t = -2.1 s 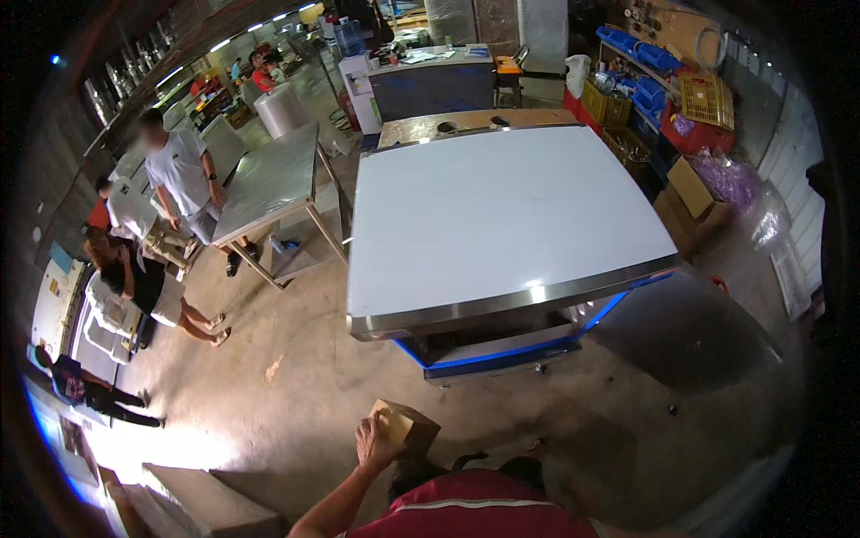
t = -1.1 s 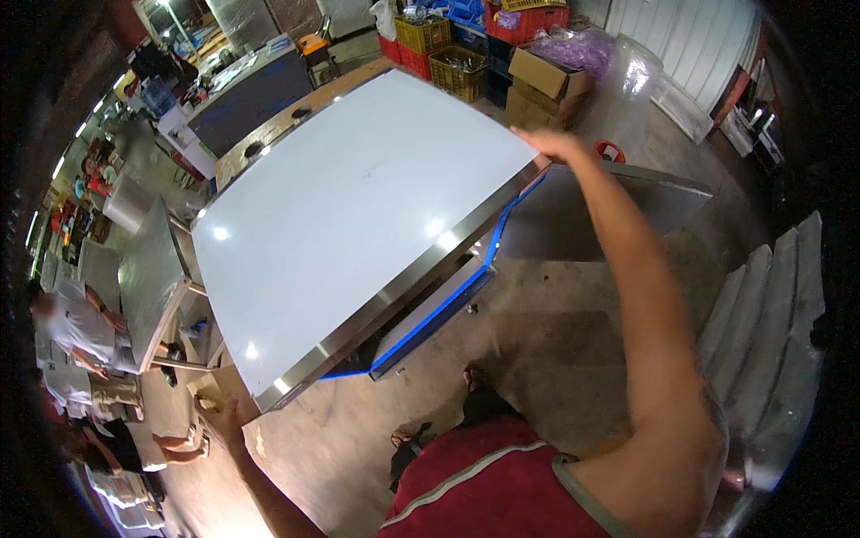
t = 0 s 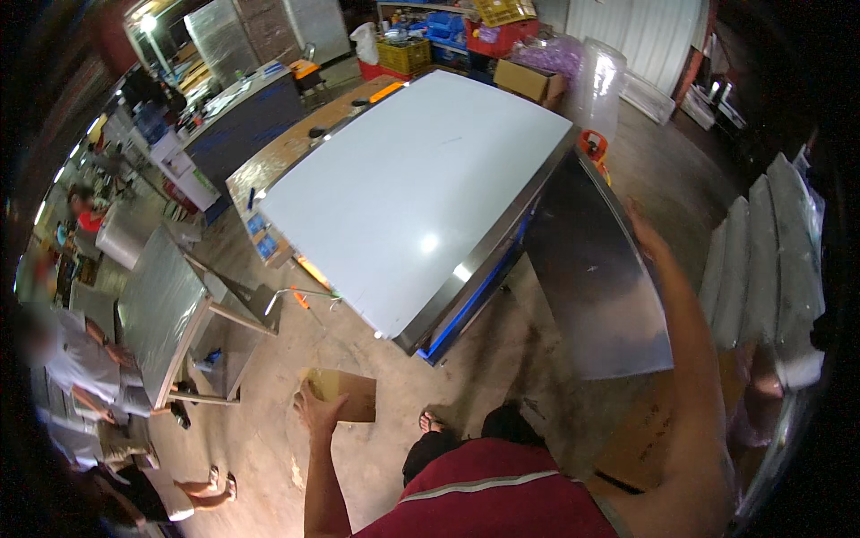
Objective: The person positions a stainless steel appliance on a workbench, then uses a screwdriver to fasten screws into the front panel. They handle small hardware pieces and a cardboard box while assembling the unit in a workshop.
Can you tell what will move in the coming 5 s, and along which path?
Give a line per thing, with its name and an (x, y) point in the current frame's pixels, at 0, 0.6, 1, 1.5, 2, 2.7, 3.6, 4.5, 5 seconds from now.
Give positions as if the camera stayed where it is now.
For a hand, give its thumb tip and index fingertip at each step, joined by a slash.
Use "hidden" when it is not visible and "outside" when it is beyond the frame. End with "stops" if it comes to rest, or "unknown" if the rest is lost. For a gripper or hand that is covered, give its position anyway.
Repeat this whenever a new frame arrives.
small brown cardboard box: (340, 397) (339, 403) (338, 323) (365, 310) (431, 286) (464, 303) (295, 202) (289, 189) (289, 189)
stainless steel appliance with white top: (419, 204) (419, 204) (419, 204) (440, 212) (469, 186) (505, 167) (510, 151) (510, 136) (491, 162)
stainless steel appliance door: (601, 276) (487, 283) (536, 286) (560, 297) (577, 274) (595, 237) hidden (579, 233) (555, 240)
left hand: (345, 400)/(306, 379) (343, 406)/(298, 386) (356, 337)/(314, 305) (381, 337)/(346, 288) (452, 313)/(417, 264) (482, 320)/(456, 283) (300, 202)/(267, 195) (456, 279)/(446, 277) (555, 294)/(538, 301)
right hand: (625, 200)/(631, 196) (588, 231)/(595, 222) (580, 180)/(567, 180) (582, 130)/(576, 131) (579, 152)/(589, 158) (594, 127)/(606, 138) (609, 131)/(612, 140) (588, 166)/(602, 160) (572, 76)/(581, 74)

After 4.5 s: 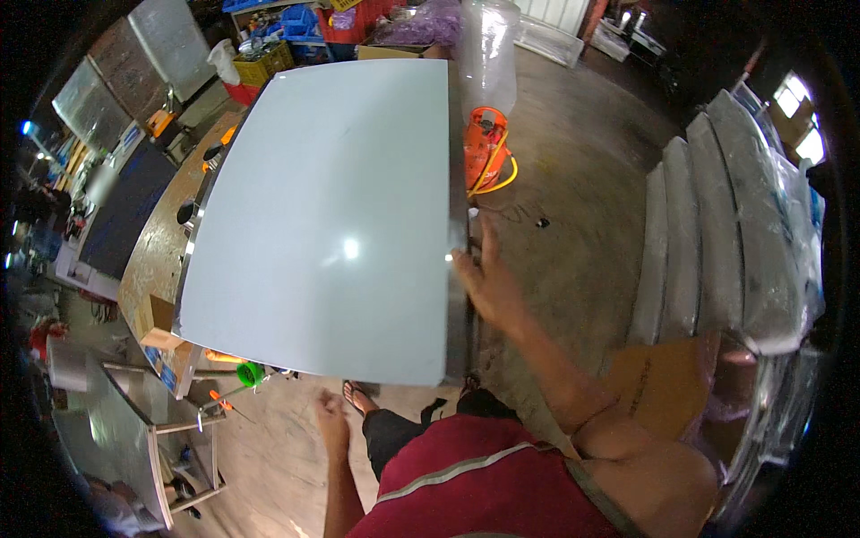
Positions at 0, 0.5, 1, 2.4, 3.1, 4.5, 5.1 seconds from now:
stainless steel appliance with white top: (333, 222) (332, 247) (332, 257) (264, 355) (307, 273) (335, 224) (360, 204)
stainless steel appliance door: (474, 296) (461, 282) (482, 298) (350, 391) hidden hidden (526, 228)
left hand: (336, 397)/(328, 390) (449, 401)/(433, 404) (503, 419)/(471, 396) (317, 493)/(308, 487) (396, 450)/(343, 443) (433, 377)/(372, 367) (304, 336)/(305, 333)
right hand: (456, 257)/(485, 219) (429, 69)/(445, 58) (421, 94)/(435, 77) (378, 227)/(422, 196) (444, 116)/(457, 103) (504, 176)/(501, 174) (541, 266)/(539, 258)

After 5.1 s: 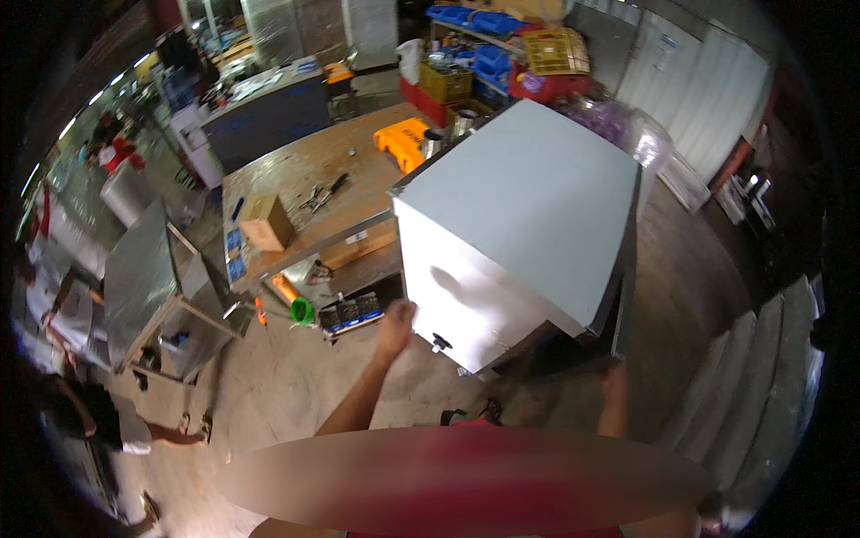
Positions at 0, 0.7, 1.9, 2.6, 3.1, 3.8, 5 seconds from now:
stainless steel appliance with white top: (517, 235) (547, 208) (609, 265) (557, 125) stops
stainless steel appliance door: (611, 323) (604, 303) hidden hidden hidden hidden hidden
utility knife with yellow end: hidden hidden hidden hidden hidden (354, 224) (353, 189)
left hand: (413, 307)/(412, 307) (429, 183)/(414, 185) (622, 413)/(626, 369) (353, 337)/(345, 340) (360, 358)/(355, 361) (346, 321)/(342, 323) (277, 223)/(250, 208)
right hand: (609, 358)/(608, 352) (624, 315)/(607, 303) (709, 298)/(700, 291) (597, 341)/(600, 340) (485, 331)/(488, 334) (359, 221)/(356, 223) (358, 191)/(351, 184)

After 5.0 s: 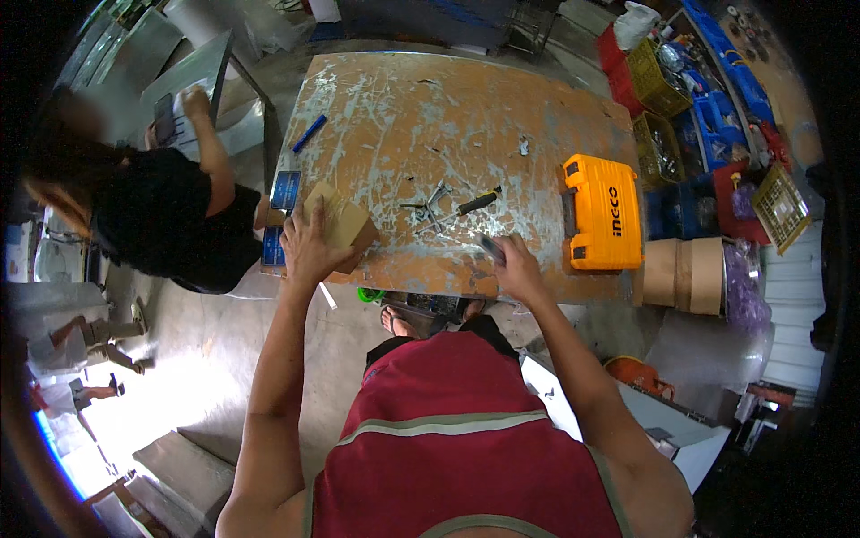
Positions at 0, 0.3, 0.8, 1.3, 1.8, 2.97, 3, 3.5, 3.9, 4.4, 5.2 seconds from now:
small brown cardboard box: (339, 226) (339, 263) (334, 367) (339, 365) (332, 369) (414, 235) (419, 232) (442, 214) stops
utility knife with yellow end: (493, 250) (434, 197) (431, 206) (444, 197) (450, 214) (540, 185) (542, 185) (515, 206) (459, 212) (436, 212) (463, 138)
black-handled screwdriver: (469, 207) (469, 207) (469, 207) (469, 207) hidden (526, 167) (527, 165) (526, 158) stops
bunch of small metal hand tools: (429, 208) (429, 208) (429, 208) (429, 208) (429, 208) (534, 183) stops
left hand: (353, 250)/(317, 198) (359, 284)/(307, 241) (350, 377)/(295, 362) (355, 373)/(303, 364) (348, 375)/(295, 361) (414, 277)/(406, 207) (418, 271)/(421, 200) (431, 240)/(398, 201) (429, 236)/(405, 203) (428, 234)/(406, 204) (450, 251)/(452, 208)
right hand: (497, 260)/(496, 240) (454, 197)/(438, 184) (452, 200)/(443, 192) (457, 200)/(449, 190) (468, 221)/(467, 208) (535, 197)/(551, 192) (539, 197)/(556, 190) (521, 232)/(517, 219) (484, 221)/(480, 206) (466, 220)/(458, 209) (462, 163)/(474, 140)

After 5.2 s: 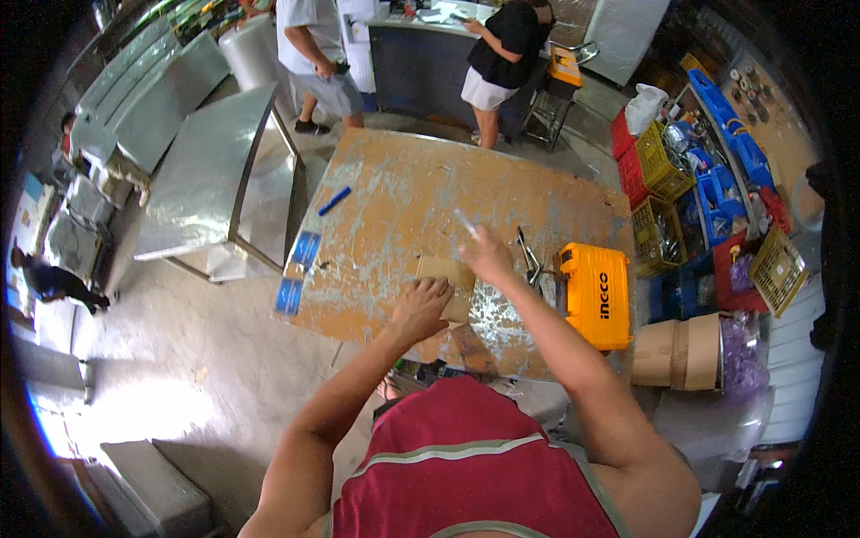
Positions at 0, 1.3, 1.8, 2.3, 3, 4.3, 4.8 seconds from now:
small brown cardboard box: (442, 289) (431, 305) (433, 308) (438, 304) (470, 279) (469, 279) (458, 286)
utility knife with yellow end: (468, 225) (481, 314) (501, 262) (492, 260) (480, 301) (542, 321) (542, 321)
left hand: (444, 324)/(450, 287) (423, 288)/(429, 259) (422, 288)/(428, 262) (427, 281)/(424, 262) (458, 278)/(426, 261) (449, 281)/(454, 253) (422, 256)/(423, 259)
right hand: (464, 247)/(477, 227) (494, 325)/(495, 308) (513, 276)/(514, 263) (510, 268)/(512, 254) (477, 315)/(475, 320) (483, 303)/(480, 288) (485, 315)/(486, 313)

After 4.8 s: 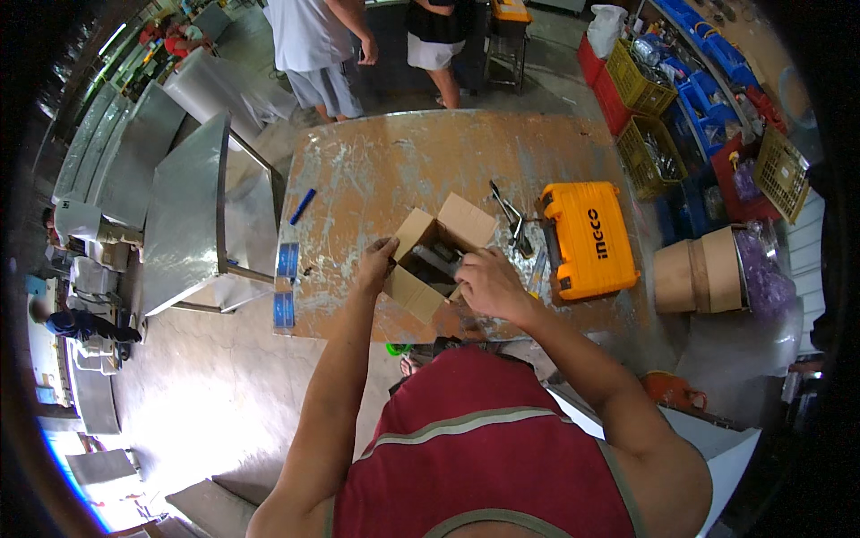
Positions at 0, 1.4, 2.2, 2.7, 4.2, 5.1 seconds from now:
small brown cardboard box: (434, 260) (435, 272) (452, 256) (430, 247) (398, 291) (463, 273)
bunch of metal hardware pieces: (434, 262) hidden (476, 281) (459, 286) hidden hidden
left hand: (394, 237)/(398, 240) (400, 310)/(418, 255) (414, 264)/(434, 241) (401, 262)/(425, 234) (380, 337)/(313, 304) (396, 282)/(427, 269)
right hand: (464, 285)/(466, 282) (469, 279)/(473, 272) (468, 286)/(482, 266) (473, 286)/(482, 273) (545, 253)/(537, 243) unknown

